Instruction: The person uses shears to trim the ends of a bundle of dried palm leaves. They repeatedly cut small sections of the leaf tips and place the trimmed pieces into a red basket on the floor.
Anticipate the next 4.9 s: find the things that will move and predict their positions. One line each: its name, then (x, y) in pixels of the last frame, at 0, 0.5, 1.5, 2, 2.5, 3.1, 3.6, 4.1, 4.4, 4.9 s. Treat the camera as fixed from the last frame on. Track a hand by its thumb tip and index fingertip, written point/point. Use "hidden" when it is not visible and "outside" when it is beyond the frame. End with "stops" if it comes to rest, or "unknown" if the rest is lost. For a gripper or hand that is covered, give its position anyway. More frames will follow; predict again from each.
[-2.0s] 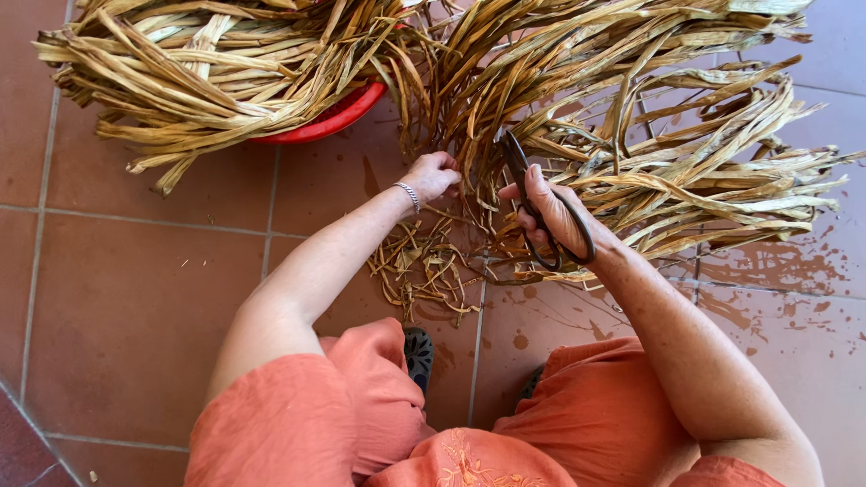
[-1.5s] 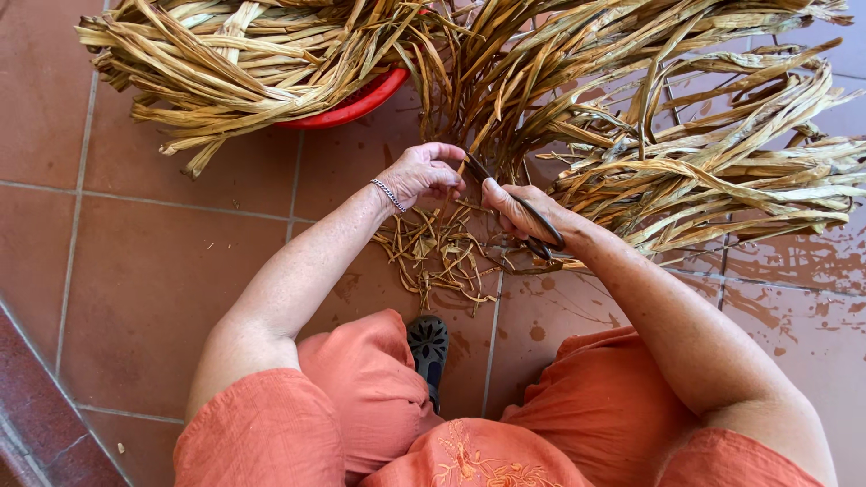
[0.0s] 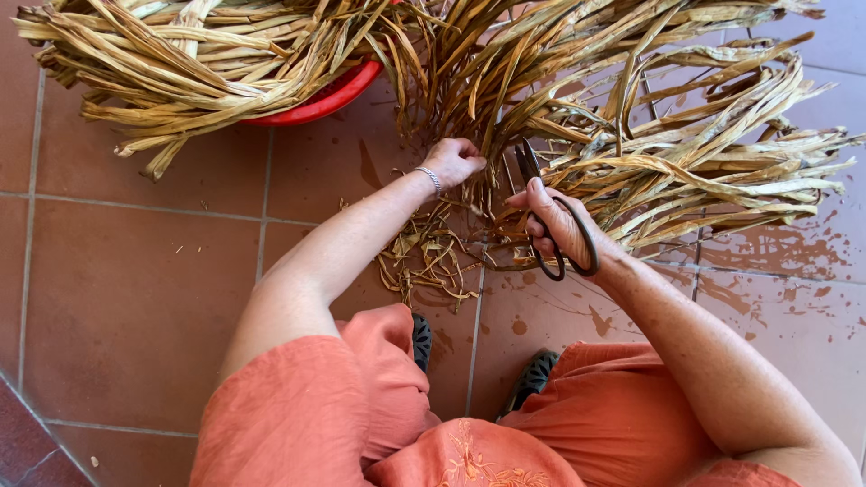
black metal shears: (544, 210) (503, 232) (496, 255) (534, 252) (535, 242) (516, 247) (498, 240) (501, 245) (503, 246) (553, 173)
narrow dried palm leaf: (498, 108) (470, 133) hidden hidden hidden hidden hidden hidden hidden hidden
small bunch of dried palm leaves: hidden hidden hidden (531, 92) (520, 113) (513, 125) (508, 127) (508, 123) (512, 122) (525, 126)
left hand: (489, 162)/(482, 153) (435, 216)/(443, 214) (426, 222)/(428, 207) (506, 160)/(494, 114) (473, 161)/(476, 162) (445, 195)/(461, 160) (447, 203)/(449, 165) (444, 211)/(444, 172) (444, 174)/(442, 176) (466, 186)/(465, 181)
right hand: (534, 180)/(511, 207) (482, 210)/(478, 238) (470, 238)/(478, 259) (520, 232)/(505, 261) (525, 220)/(510, 250) (497, 225)/(493, 252) (475, 216)/(474, 245) (480, 223)/(483, 253) (478, 224)/(480, 252) (530, 163)/(523, 164)

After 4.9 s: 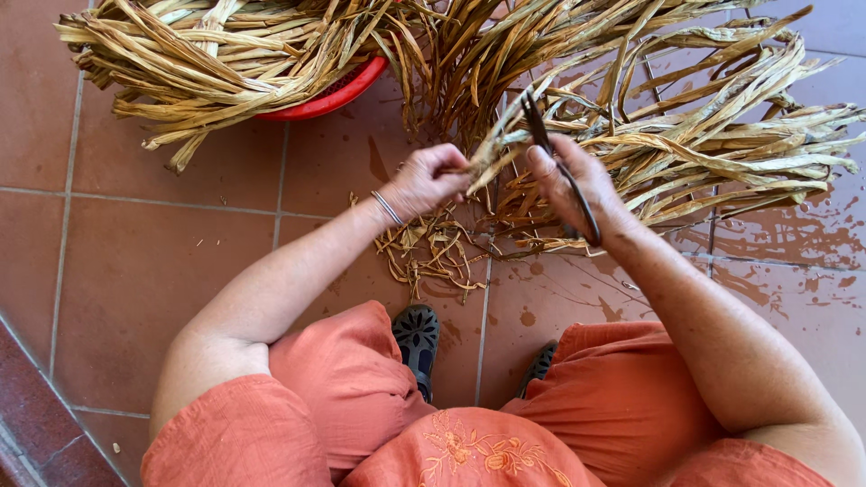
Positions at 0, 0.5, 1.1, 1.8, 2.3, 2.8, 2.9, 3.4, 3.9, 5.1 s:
black metal shears: (558, 162) (585, 170) (577, 186) (553, 206) (567, 204) (587, 215) (585, 219) (581, 220) (570, 212) (544, 195)
small bunch of dried palm leaves: (528, 115) (575, 121) (574, 112) (574, 112) (574, 112) hidden hidden hidden hidden hidden
pale dried palm leaf: hidden hidden hidden hidden hidden hidden hidden (532, 134) (516, 133) (522, 90)
left hand: (472, 180)/(472, 175) (507, 253)/(515, 251) (520, 178)/(514, 166) (504, 163)/(498, 170) (484, 221)/(485, 214) (493, 137)/(491, 139) (497, 144)/(480, 150) (510, 162)/(510, 150) (456, 169)/(460, 169) (482, 84)/(498, 110)
right hand: (533, 152)/(528, 156) (562, 183)/(584, 160) (549, 201)/(575, 177) (544, 173)/(530, 215) (562, 167)/(539, 211) (584, 183)/(560, 220) (581, 186)/(560, 224) (574, 189)/(556, 224) (559, 185)/(543, 217) (541, 179)/(512, 190)

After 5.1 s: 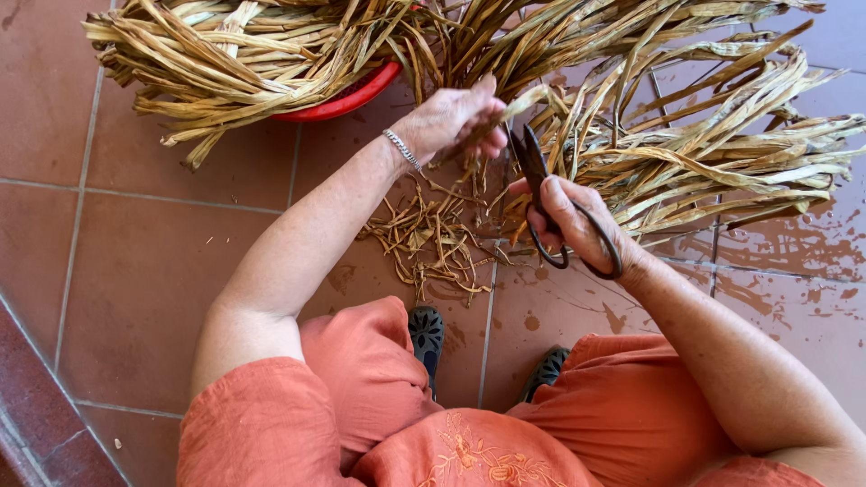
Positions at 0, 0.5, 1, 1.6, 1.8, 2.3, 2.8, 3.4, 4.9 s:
black metal shears: (551, 200) (546, 224) (525, 237) (524, 251) (526, 258) (535, 290) (583, 219) (578, 226) (572, 215)
pale dried palm leaf: (530, 97) (522, 85) (537, 98) (530, 110) (527, 125) (526, 149) hidden hidden hidden
left hand: (492, 91)/(507, 117) (490, 118)/(502, 99) (508, 141)/(523, 124) (494, 157)/(509, 137) (491, 170)/(506, 149) (482, 192)/(504, 169) (523, 197)/(506, 208) (537, 104)/(536, 100) (459, 177)/(474, 177)
right hand: (549, 185)/(519, 195) (514, 218)/(525, 208) (498, 230)/(516, 230) (496, 250)/(531, 246) (496, 259)/(533, 251) (517, 326)/(537, 286) (565, 184)/(564, 224) (557, 201)/(567, 239) (573, 172)/(542, 214)

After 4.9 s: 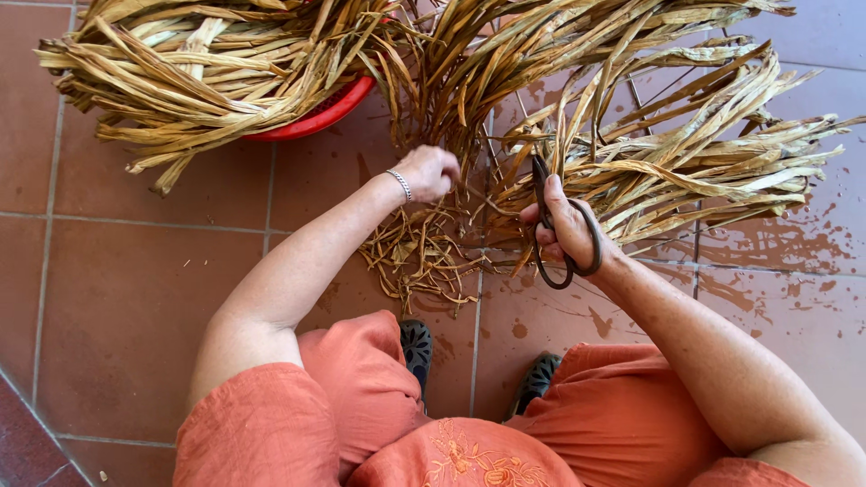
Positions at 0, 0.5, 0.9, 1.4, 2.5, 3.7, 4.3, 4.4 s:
black metal shears: (555, 221) (564, 235) (562, 232) (557, 231) (532, 212) (551, 218) (512, 257) (513, 258)
pale dried palm leaf: hidden hidden hidden (538, 120) (519, 129) (508, 134) (506, 114) (508, 114)
left hand: (442, 183)/(456, 182) (501, 155)/(520, 125) (502, 150)/(505, 133) (525, 131)/(515, 116) (490, 158)/(489, 157) (456, 159)/(457, 175) (481, 142)/(485, 137) (490, 142)/(492, 135)
right hand: (554, 178)/(525, 219) (563, 197)/(538, 235) (559, 195)/(535, 234) (554, 199)/(533, 236) (529, 169)/(508, 217) (550, 176)/(523, 223) (480, 271)/(504, 236) (478, 270)/(501, 232)

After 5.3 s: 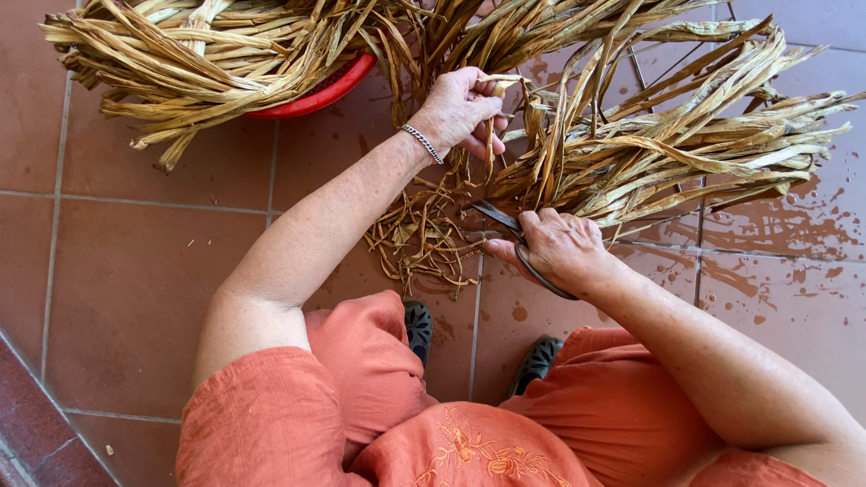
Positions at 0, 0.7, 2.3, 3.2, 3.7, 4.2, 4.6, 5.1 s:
black metal shears: (521, 243) (524, 237) (451, 256) (529, 268) (527, 263) (517, 267) (514, 269) (491, 274)
golden dried palm leaf: hidden hidden hidden hidden (507, 96) (493, 5) (491, 16) (841, 19)
left hand: (499, 101)/(499, 93) (498, 93)/(496, 85) outside (500, 95)/(478, 98) (490, 84)/(480, 96) outside outside outside/(670, 10)
right hand: (492, 247)/(529, 229) (495, 230)/(533, 231) (431, 271)/(465, 258) (510, 286)/(518, 249) (511, 278)/(519, 246) (499, 283)/(508, 250) (494, 287)/(502, 251) (479, 294)/(499, 267)

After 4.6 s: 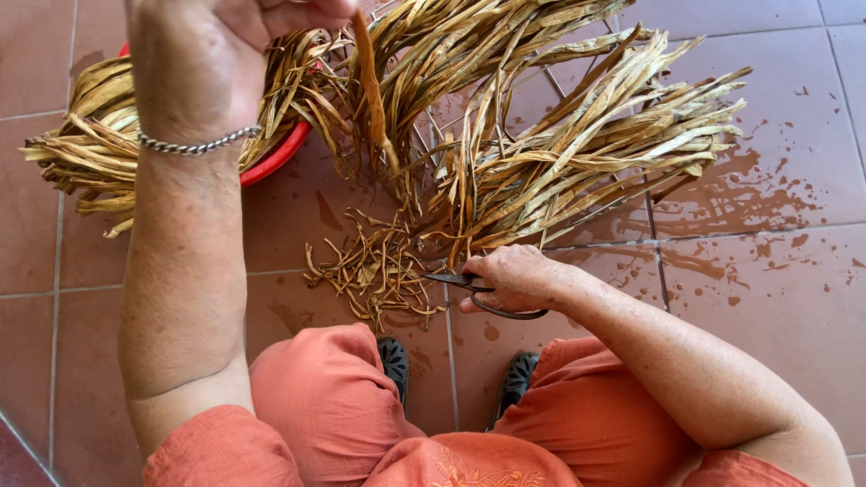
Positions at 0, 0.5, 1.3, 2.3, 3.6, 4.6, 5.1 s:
black metal shears: (482, 289) (460, 298) (496, 255) (514, 241) (450, 268) (485, 280) (485, 281)
golden dried palm leaf: (368, 74) (670, 19) hidden hidden hidden hidden hidden
golden dried palm leaf: hidden hidden (422, 155) (409, 132) hidden hidden hidden
left hand: outside (516, 30)/(524, 39) (430, 128)/(432, 132) (412, 139)/(409, 142) unknown
right hand: (463, 311)/(470, 274) (450, 320)/(469, 291) (475, 259)/(485, 227) (489, 238)/(503, 221) (434, 279)/(448, 255) (467, 293)/(475, 265) (469, 293)/(474, 265)

